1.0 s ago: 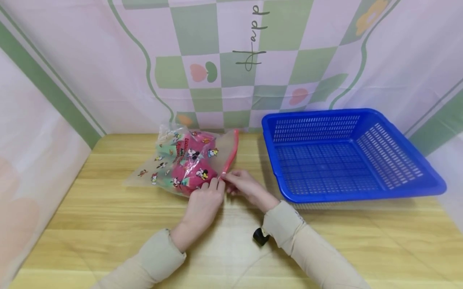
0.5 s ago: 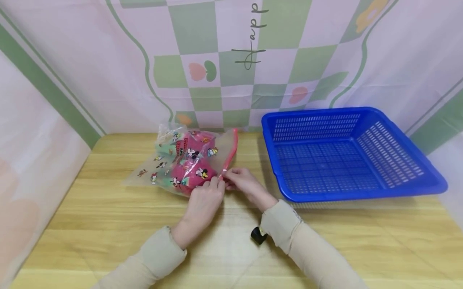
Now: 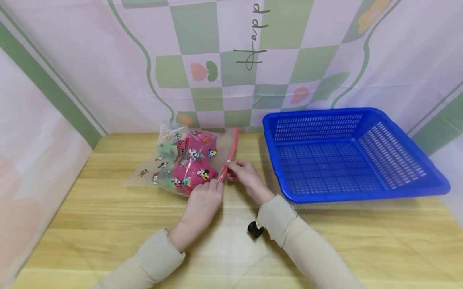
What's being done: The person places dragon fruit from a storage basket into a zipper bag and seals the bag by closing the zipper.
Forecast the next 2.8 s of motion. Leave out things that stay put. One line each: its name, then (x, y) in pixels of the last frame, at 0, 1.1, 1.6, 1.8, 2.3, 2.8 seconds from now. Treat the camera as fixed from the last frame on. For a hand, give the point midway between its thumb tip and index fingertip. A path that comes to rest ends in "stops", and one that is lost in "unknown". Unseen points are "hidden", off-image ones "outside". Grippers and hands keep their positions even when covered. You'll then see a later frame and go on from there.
right hand: (236, 166) (236, 167) (238, 164) (239, 164) (247, 155) (252, 150)

